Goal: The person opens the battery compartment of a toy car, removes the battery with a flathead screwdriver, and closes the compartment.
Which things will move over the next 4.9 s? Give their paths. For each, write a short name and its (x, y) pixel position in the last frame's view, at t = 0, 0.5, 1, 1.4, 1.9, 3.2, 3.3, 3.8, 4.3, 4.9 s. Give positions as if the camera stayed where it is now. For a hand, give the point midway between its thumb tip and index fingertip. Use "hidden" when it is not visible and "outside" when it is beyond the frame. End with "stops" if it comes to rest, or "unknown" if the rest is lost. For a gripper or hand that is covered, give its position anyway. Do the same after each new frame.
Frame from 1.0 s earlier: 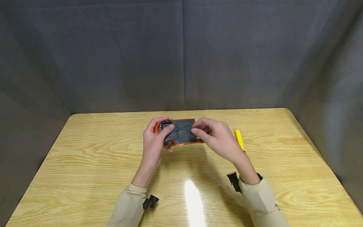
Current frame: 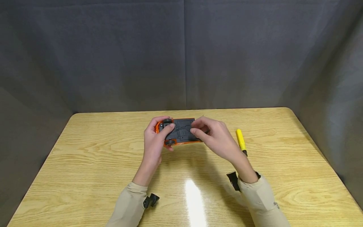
right hand: (191, 129) (190, 130) (192, 130) (192, 130) (193, 131) (194, 134) (195, 134) (197, 136) (199, 138) (198, 135)

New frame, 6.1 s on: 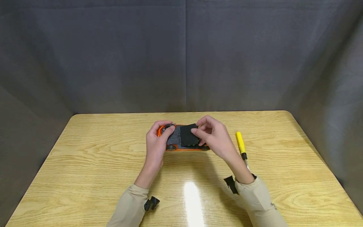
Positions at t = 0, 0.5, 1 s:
black battery cover: (189, 135) (193, 137) (202, 131)
right hand: (194, 128) (192, 129) (201, 123)

